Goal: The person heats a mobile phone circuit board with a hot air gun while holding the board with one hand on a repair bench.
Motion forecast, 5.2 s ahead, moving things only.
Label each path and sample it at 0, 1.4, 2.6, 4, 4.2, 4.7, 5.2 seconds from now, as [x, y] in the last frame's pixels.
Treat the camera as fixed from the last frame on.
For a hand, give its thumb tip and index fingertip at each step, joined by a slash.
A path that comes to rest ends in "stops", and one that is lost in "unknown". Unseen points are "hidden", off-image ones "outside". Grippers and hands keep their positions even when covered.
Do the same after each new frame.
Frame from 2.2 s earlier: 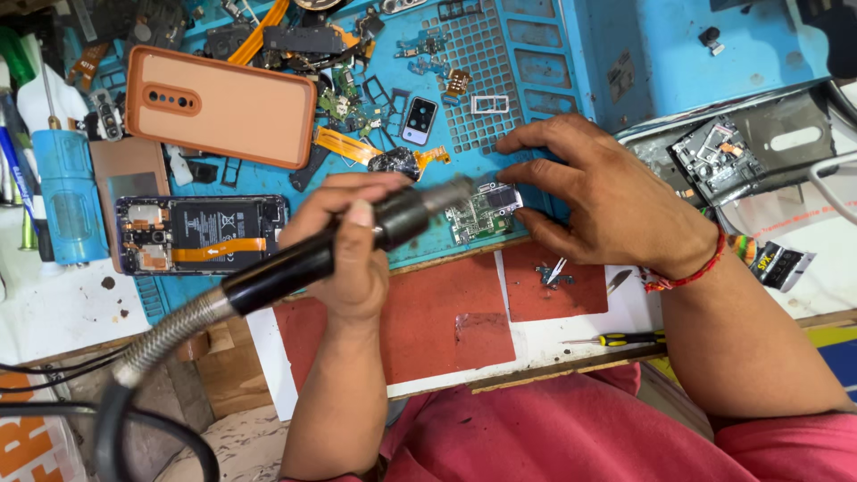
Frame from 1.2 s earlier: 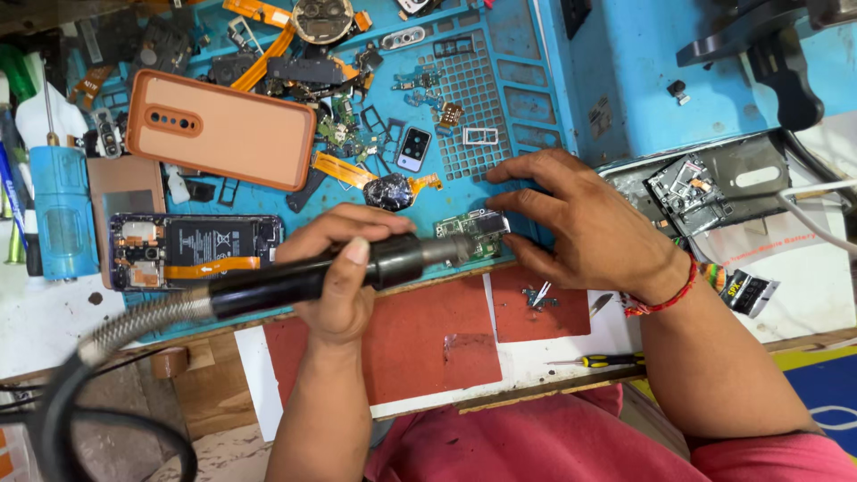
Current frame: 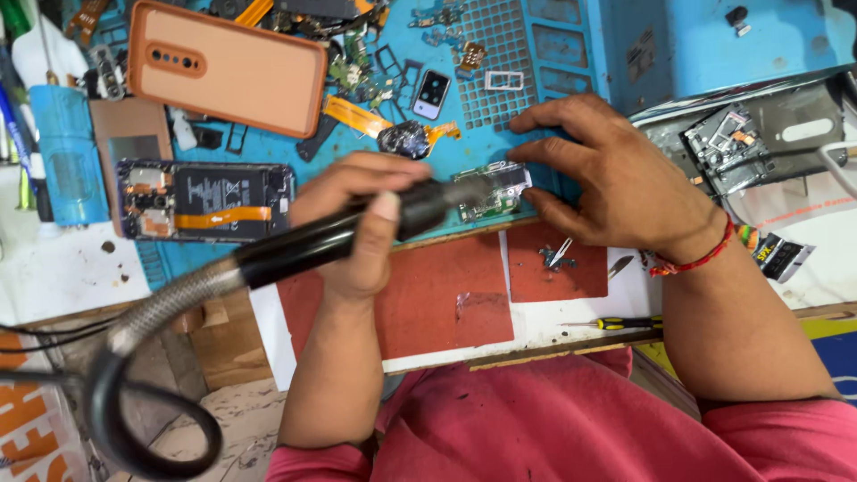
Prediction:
black hot air gun with hose: [340, 237] [335, 236] [337, 237] [331, 242] [318, 233] [326, 230] [341, 246]
left hand: [392, 196]/[400, 187] [387, 199]/[400, 192] [391, 208]/[406, 200] [384, 204]/[396, 192] [372, 192]/[386, 183] [375, 198]/[394, 188] [395, 217]/[410, 205]

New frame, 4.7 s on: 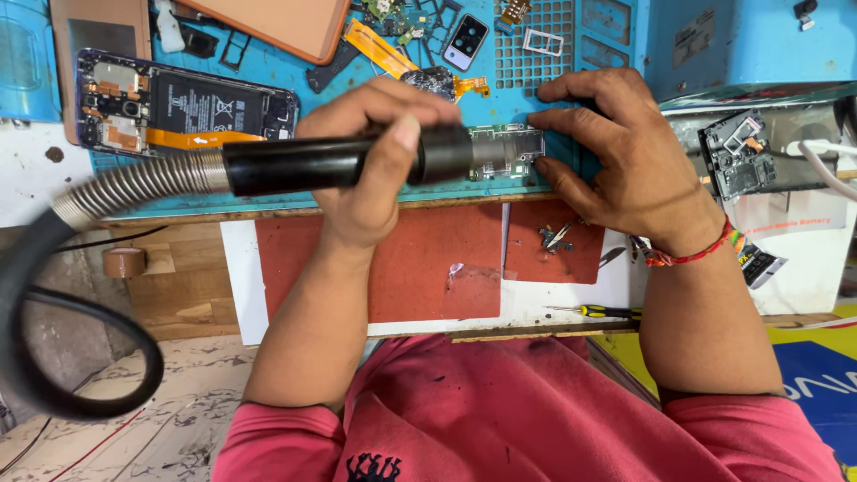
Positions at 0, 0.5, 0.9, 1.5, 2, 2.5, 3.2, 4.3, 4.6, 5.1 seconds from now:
black hot air gun with hose: [343, 161] [358, 182] [344, 170] [331, 169] [340, 167] [349, 169] [324, 161] [340, 165] [340, 168] [354, 184]
left hand: [408, 131]/[422, 126] [427, 155]/[436, 149] [410, 131]/[418, 129] [401, 129]/[414, 128] [408, 133]/[420, 126] [410, 139]/[422, 142] [392, 120]/[409, 120] [405, 132]/[417, 124] [403, 136]/[419, 127] [420, 153]/[432, 138]

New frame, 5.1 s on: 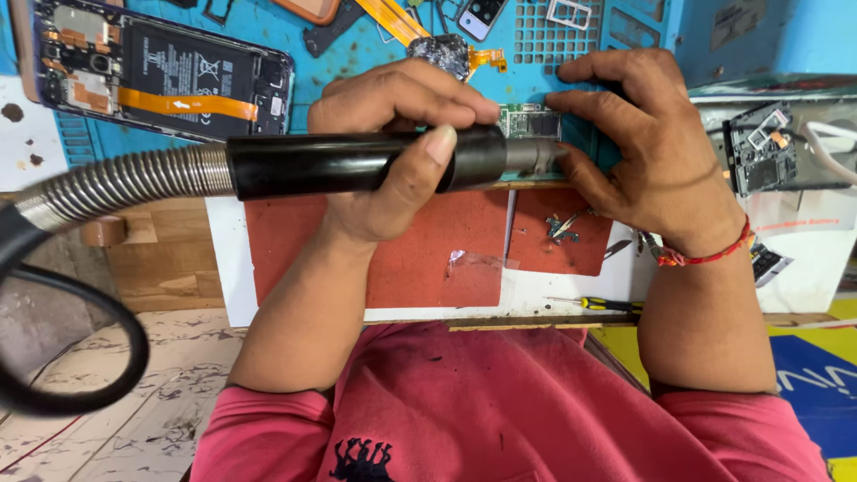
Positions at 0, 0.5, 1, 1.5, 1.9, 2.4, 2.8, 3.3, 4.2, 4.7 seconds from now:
black hot air gun with hose: [364, 162] [362, 156] [353, 138] [359, 140] [383, 153] [362, 139] [368, 133] [377, 138] [364, 125] [372, 137]
left hand: [442, 129]/[452, 113] [437, 116]/[443, 109] [421, 101]/[428, 105] [424, 95]/[435, 84] [461, 135]/[464, 120] [433, 95]/[435, 89] [441, 106]/[445, 98] [455, 118]/[458, 112] [438, 91]/[443, 83] [449, 105]/[449, 102]
right hand: [569, 158]/[556, 104] [569, 143]/[570, 89] [565, 141]/[568, 95] [563, 145]/[572, 96] [566, 144]/[572, 98] [567, 143]/[575, 96] [566, 140]/[572, 95] [559, 160]/[570, 85] [579, 142]/[573, 89] [581, 145]/[574, 94]

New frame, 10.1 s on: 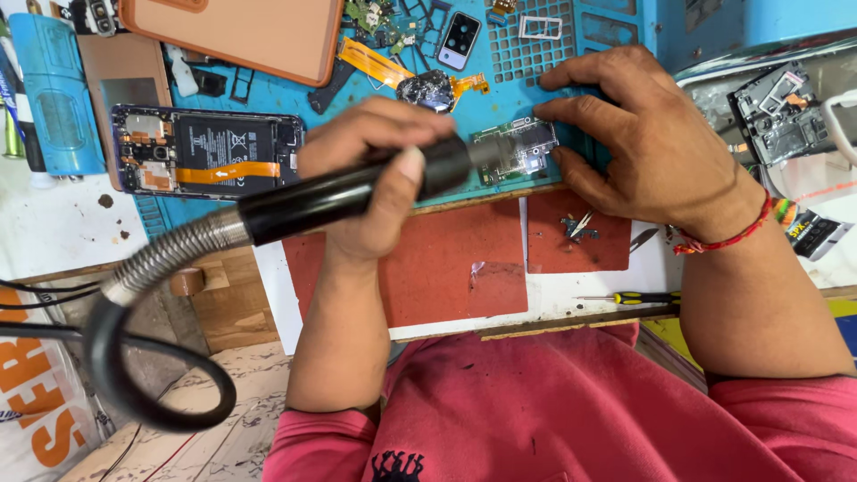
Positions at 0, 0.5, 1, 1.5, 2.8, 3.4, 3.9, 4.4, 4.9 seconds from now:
black hot air gun with hose: [351, 191] [351, 187] [367, 202] [357, 196] [360, 188] [353, 197] [367, 201] [353, 200] [337, 193]
left hand: [420, 156]/[424, 141] [416, 155]/[427, 139] [427, 170]/[433, 150] [424, 158]/[427, 142] [421, 148]/[424, 132] [420, 161]/[430, 144] [430, 168]/[436, 147] [418, 158]/[418, 139] [400, 150]/[405, 129]

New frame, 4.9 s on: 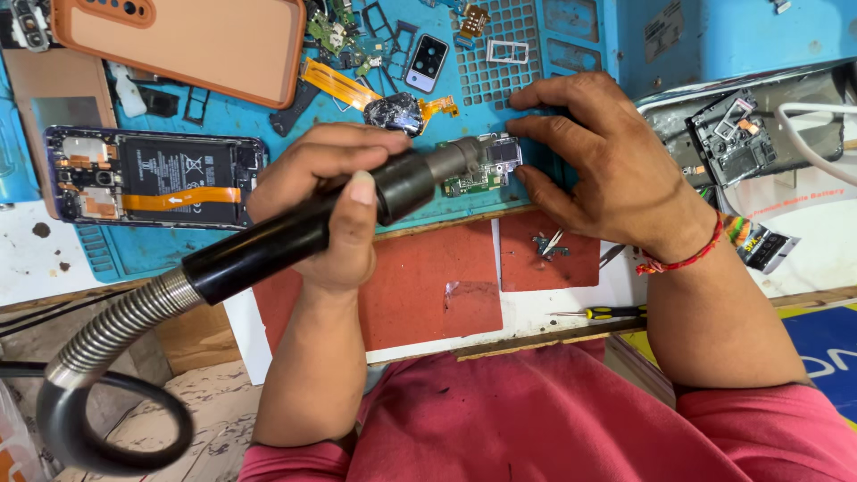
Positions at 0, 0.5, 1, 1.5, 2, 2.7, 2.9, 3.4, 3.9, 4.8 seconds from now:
black hot air gun with hose: [311, 228] [319, 238] [324, 235] [326, 233] [310, 225] [332, 230] [321, 224] [302, 223] [314, 212] [309, 220]
left hand: [376, 183]/[380, 159] [384, 192]/[391, 168] [393, 190]/[396, 171] [391, 187]/[391, 165] [372, 184]/[377, 159] [394, 190]/[398, 171] [388, 182]/[392, 163] [365, 175]/[372, 155] [369, 171]/[383, 160] [370, 175]/[380, 160]

